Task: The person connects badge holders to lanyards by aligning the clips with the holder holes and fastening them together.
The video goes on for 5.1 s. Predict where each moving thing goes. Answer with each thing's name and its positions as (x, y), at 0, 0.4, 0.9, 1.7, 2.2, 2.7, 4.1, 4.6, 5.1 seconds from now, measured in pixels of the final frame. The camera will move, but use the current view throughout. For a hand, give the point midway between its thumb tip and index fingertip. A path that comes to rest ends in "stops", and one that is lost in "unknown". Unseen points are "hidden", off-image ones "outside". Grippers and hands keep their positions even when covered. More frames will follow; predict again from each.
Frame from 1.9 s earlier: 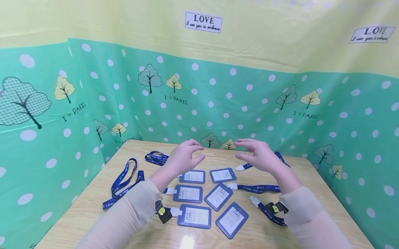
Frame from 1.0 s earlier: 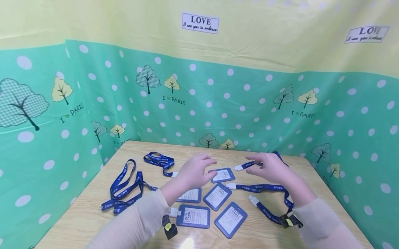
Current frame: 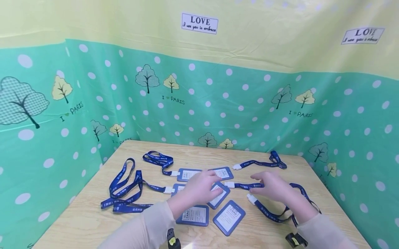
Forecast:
blue lanyard with white clip: (279, 219) (279, 219) (279, 219) (291, 215) (295, 212) (297, 212) (302, 211) (304, 212) (306, 214)
left hand: (221, 187) (223, 194) (224, 199) (227, 204) (228, 204) (230, 198) (233, 201) (234, 205) (233, 209)
right hand: (249, 186) (250, 192) (251, 198) (250, 201) (249, 202) (249, 201) (251, 208) (254, 212) (254, 213)

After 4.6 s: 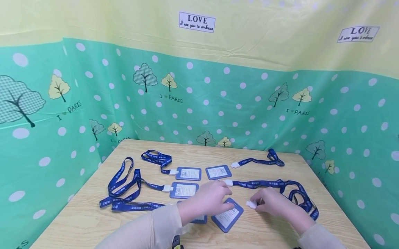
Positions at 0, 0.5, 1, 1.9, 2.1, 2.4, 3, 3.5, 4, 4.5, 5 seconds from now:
left hand: (232, 202) (231, 206) (228, 223) stops

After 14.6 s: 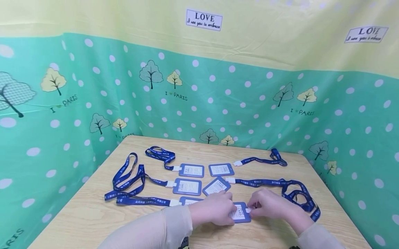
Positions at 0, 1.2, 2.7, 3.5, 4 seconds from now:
blue lanyard with white clip: (298, 204) (289, 201) stops
left hand: (234, 222) (236, 175) (221, 162) (215, 170) (213, 175)
right hand: (247, 214) (257, 163) (238, 160) (232, 173) (229, 180)

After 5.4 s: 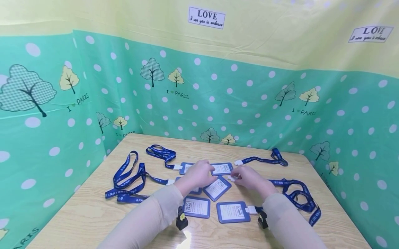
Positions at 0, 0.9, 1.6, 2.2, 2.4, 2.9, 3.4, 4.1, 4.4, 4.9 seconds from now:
blue lanyard with white clip: (282, 183) (292, 183) (293, 183) stops
left hand: (214, 176) (222, 177) (228, 185) (227, 189) (227, 190) (225, 193) (226, 186) (225, 183) (221, 195) (217, 197)
right hand: (230, 181) (241, 181) (244, 184) (243, 189) (243, 190) (243, 195) stops

